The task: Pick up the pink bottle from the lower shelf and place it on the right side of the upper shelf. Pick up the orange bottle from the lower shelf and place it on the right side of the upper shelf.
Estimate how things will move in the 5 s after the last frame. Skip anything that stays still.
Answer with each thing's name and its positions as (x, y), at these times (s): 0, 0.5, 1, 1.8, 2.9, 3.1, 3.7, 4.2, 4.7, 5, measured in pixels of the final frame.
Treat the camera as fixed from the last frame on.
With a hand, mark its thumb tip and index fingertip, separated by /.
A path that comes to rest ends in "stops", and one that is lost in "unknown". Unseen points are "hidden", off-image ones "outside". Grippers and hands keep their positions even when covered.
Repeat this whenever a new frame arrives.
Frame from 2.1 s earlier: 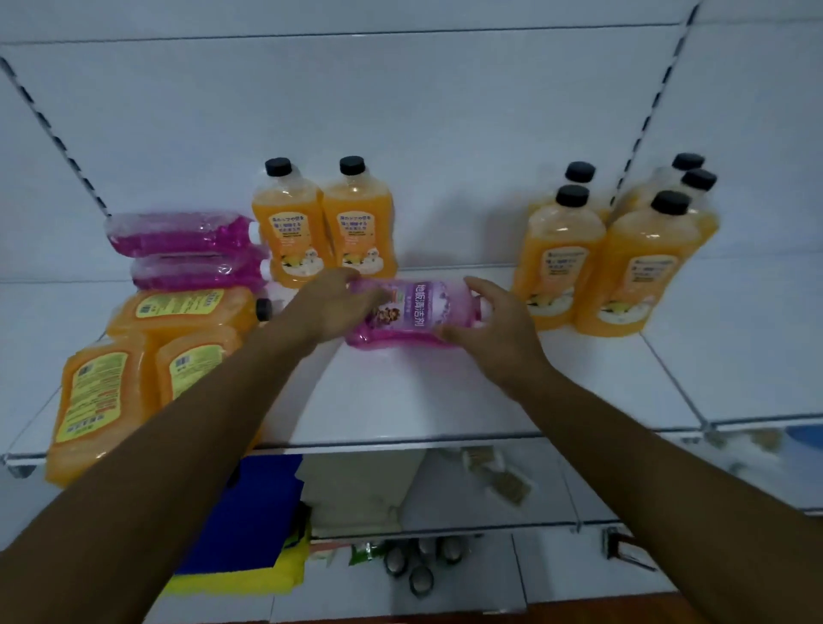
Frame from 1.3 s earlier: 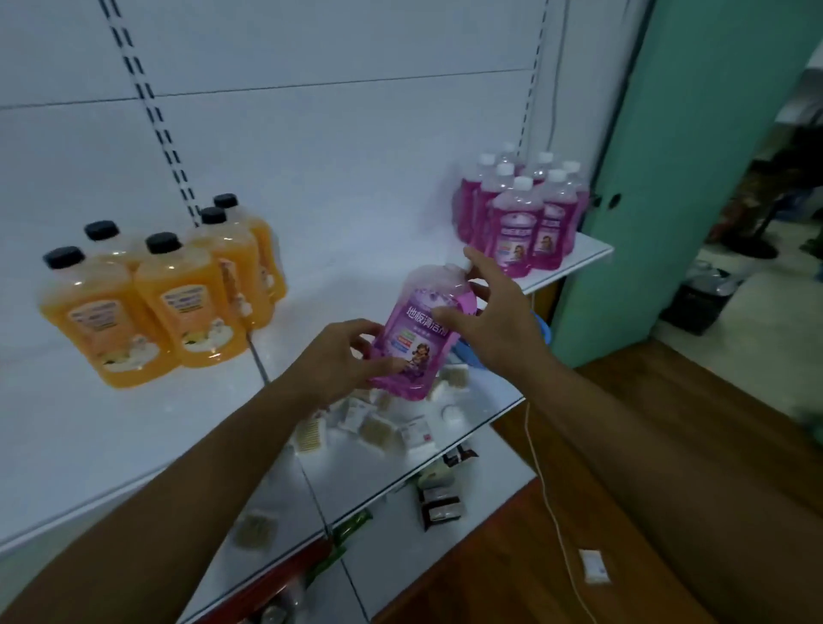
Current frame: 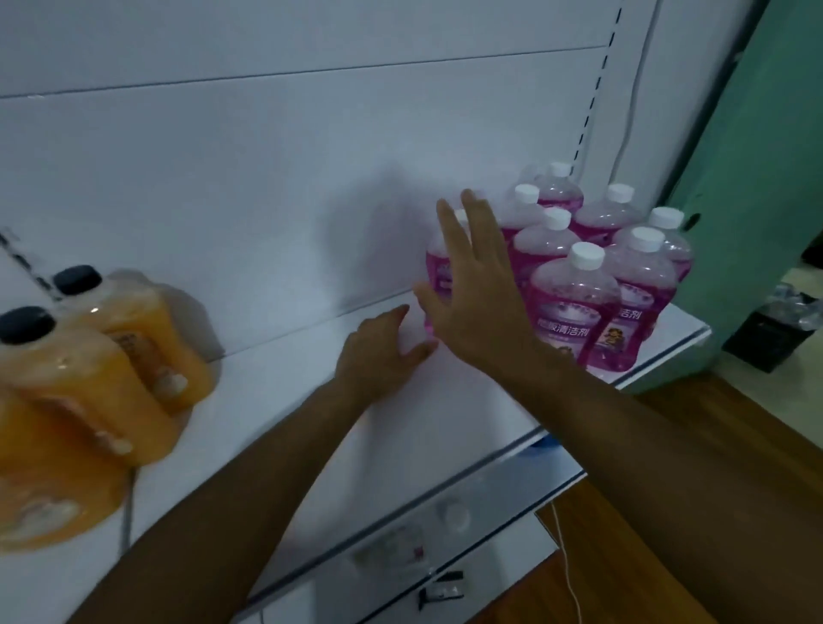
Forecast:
left hand: (438, 337)/(407, 305) (234, 558)/(212, 523) outside unknown
right hand: (417, 280)/(444, 204) (77, 590)/(96, 496) unknown

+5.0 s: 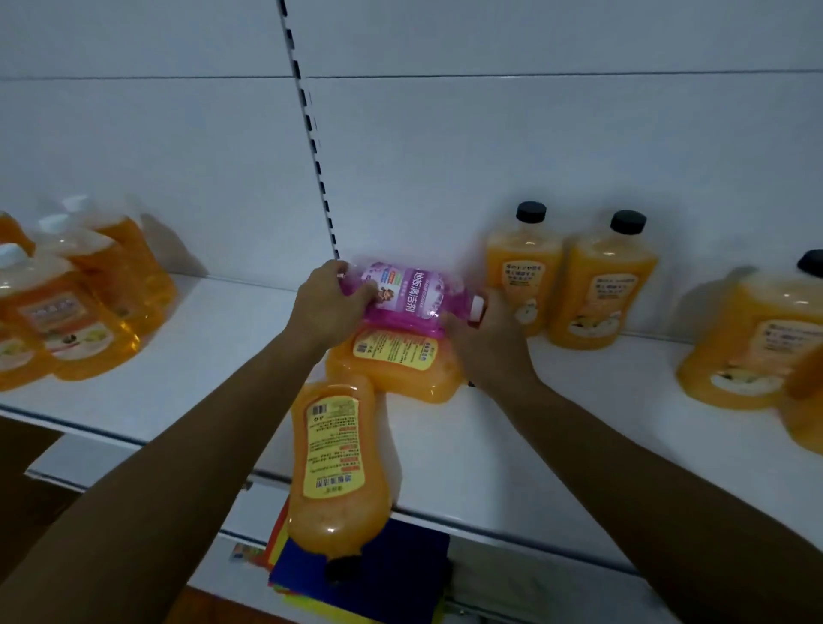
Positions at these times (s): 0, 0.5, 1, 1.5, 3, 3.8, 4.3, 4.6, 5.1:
pink bottle with white cap: (409, 293) (523, 351) outside outside hidden hidden hidden hidden hidden
orange bottle with black cap: (336, 463) (336, 463) (336, 463) (336, 463) (336, 463) (336, 463) (342, 460) (296, 428) (453, 395)
left hand: (376, 278)/(355, 268) (464, 318)/(420, 290) outside outside outside (499, 524)/(454, 441) (368, 541)/(343, 452) (268, 467)/(256, 418) (456, 404)/(414, 339)
right hand: (439, 307)/(464, 291) (590, 348)/(636, 294) outside unknown

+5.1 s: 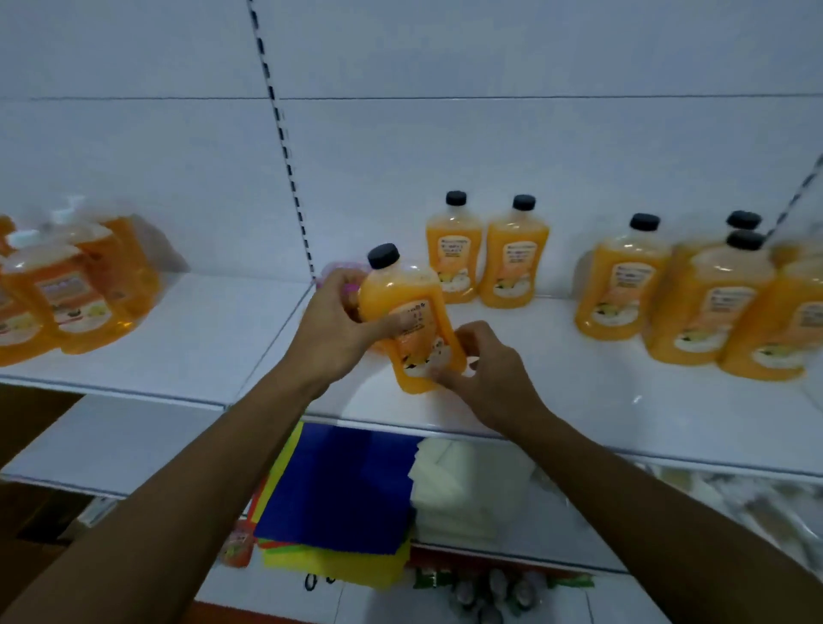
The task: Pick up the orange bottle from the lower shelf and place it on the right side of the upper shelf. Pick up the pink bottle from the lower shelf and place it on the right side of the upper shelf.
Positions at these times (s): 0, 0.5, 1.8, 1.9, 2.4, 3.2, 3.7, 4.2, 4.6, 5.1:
pink bottle with white cap: (339, 274) (339, 274) (339, 274) (339, 274) (339, 274) (339, 274) (339, 274) (378, 283) (376, 293) (377, 300)
orange bottle with black cap: (409, 322) (632, 311) (633, 322) stops
orange bottle with black cap: (371, 314) (371, 314) (371, 314) (379, 322) (389, 321) (527, 300) stops
left hand: (408, 312)/(379, 279) (632, 303)/(608, 261) (358, 347)/(336, 303) (366, 348)/(347, 302) (376, 337)/(358, 302) (521, 330)/(516, 311) (413, 323)/(401, 304) (356, 293)/(340, 277) (344, 294)/(339, 289) (350, 288)/(342, 296)
right hand: (426, 368)/(448, 340) (622, 360)/(643, 343) (411, 344)/(430, 303) (411, 343)/(430, 297) (413, 344)/(430, 304) (525, 276)/(547, 237) (429, 291)/(445, 248) (398, 304)/(421, 275) (386, 303)/(400, 287) (382, 313)/(408, 303)

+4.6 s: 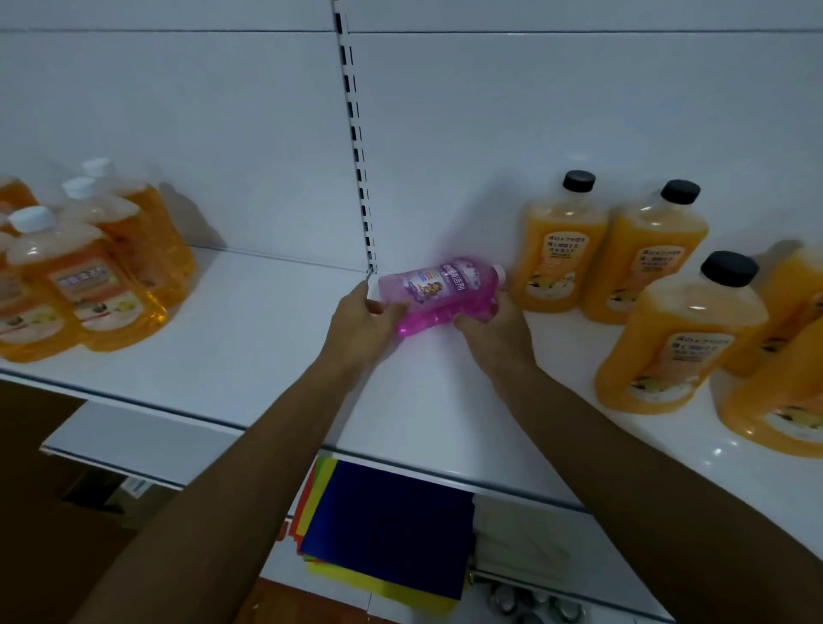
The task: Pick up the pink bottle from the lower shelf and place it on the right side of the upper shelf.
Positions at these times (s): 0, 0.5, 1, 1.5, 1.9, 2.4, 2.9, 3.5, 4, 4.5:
pink bottle with white cap: (437, 295) (440, 307) (440, 340) (603, 463) outside outside outside outside outside outside
left hand: (404, 302)/(396, 293) (412, 294)/(401, 304) (434, 358)/(424, 341) (612, 563)/(566, 471) outside outside outside outside outside outside
right hand: (455, 314)/(471, 292) (453, 329)/(480, 313) (455, 303)/(462, 297) (610, 413)/(617, 353) outside outside outside outside outside outside

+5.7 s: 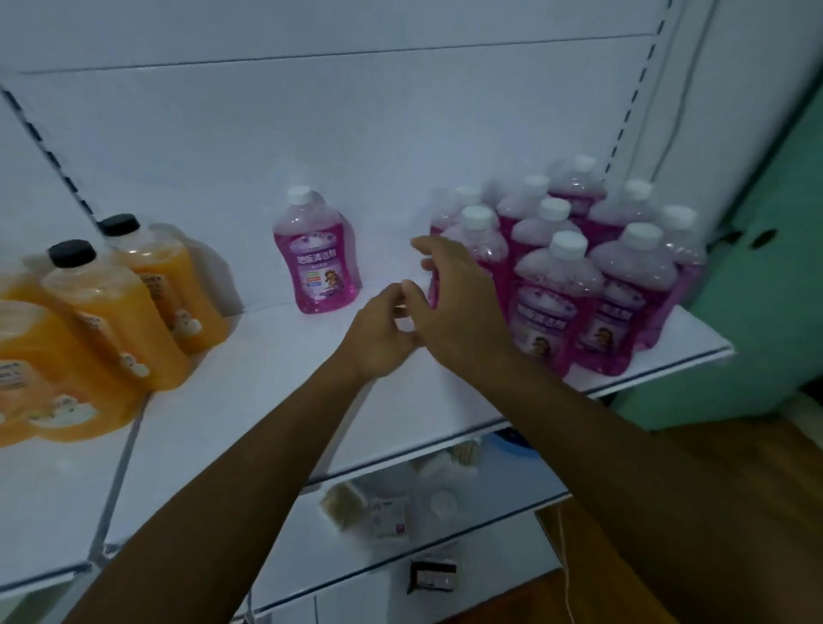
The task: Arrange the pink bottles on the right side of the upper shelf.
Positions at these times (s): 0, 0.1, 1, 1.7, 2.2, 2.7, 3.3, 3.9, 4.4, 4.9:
pink bottle with white cap: (449, 219) (449, 219) (449, 219) (449, 219) (449, 219) (456, 244) (430, 253) (386, 240) (380, 238) (370, 203)
pink bottle with white cap: (480, 247) (480, 247) (373, 295) (333, 275) (321, 274) stops
left hand: (431, 329)/(423, 301) (444, 323)/(435, 282) (368, 329)/(360, 305) (330, 314)/(312, 294) (369, 330)/(358, 336) (445, 303)/(413, 268) (440, 304)/(435, 273) (427, 301)/(405, 266) (416, 307)/(410, 285) (472, 343)/(485, 333)
right hand: (411, 279)/(415, 236) (432, 289)/(438, 250) (370, 298)/(389, 242) (327, 272)/(346, 226) (367, 287)/(384, 237) (447, 235)/(482, 180) (445, 240)/(443, 179) (391, 241)/(400, 175) (389, 241)/(408, 186) (449, 285)/(460, 249)

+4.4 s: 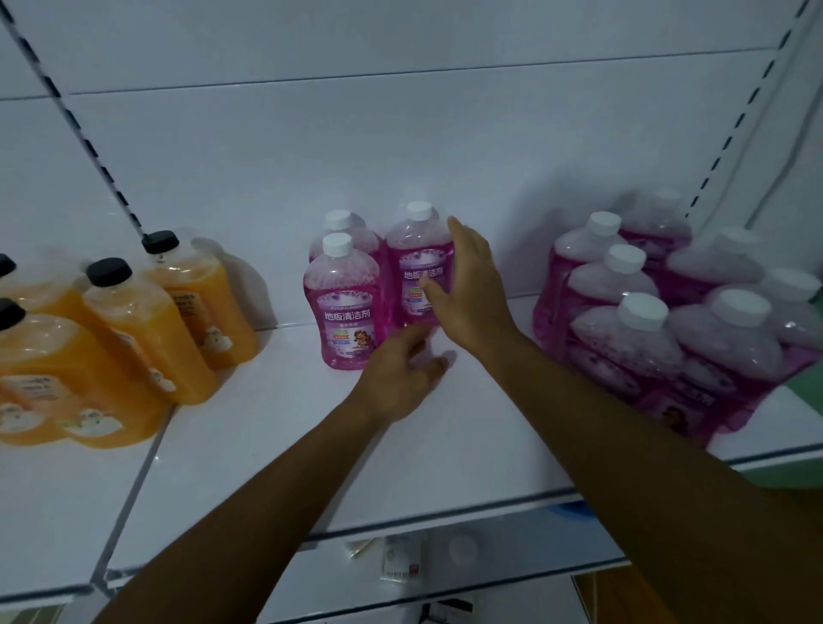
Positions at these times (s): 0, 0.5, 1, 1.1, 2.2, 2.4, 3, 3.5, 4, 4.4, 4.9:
pink bottle with white cap: (418, 268) (411, 230) stops
pink bottle with white cap: (620, 350) (620, 350) (619, 370) (622, 368) (428, 290) (430, 287) (432, 294) stops
pink bottle with white cap: (602, 286) (602, 286) (602, 286) (602, 286) (602, 286) (602, 286) (619, 337) (557, 328) (514, 287) (499, 268) (481, 261)
left hand: (449, 350)/(445, 322) (508, 402)/(524, 391) (584, 425)/(588, 376) (587, 419)/(587, 377) (463, 360)/(461, 342) (466, 357)/(470, 344) (598, 356)/(589, 318) (531, 346)/(520, 315) (514, 350)/(513, 326) (524, 338)/(516, 310) (529, 335)/(520, 310)
right hand: (426, 275)/(452, 216) (486, 340)/(504, 299) (618, 373)/(681, 340) (619, 366)/(695, 331) (432, 297)/(450, 244) (434, 294)/(452, 238) (555, 234)/(567, 215) (536, 308)/(525, 247) (502, 275)/(507, 199) (500, 259)/(509, 191) (510, 248)/(503, 186)

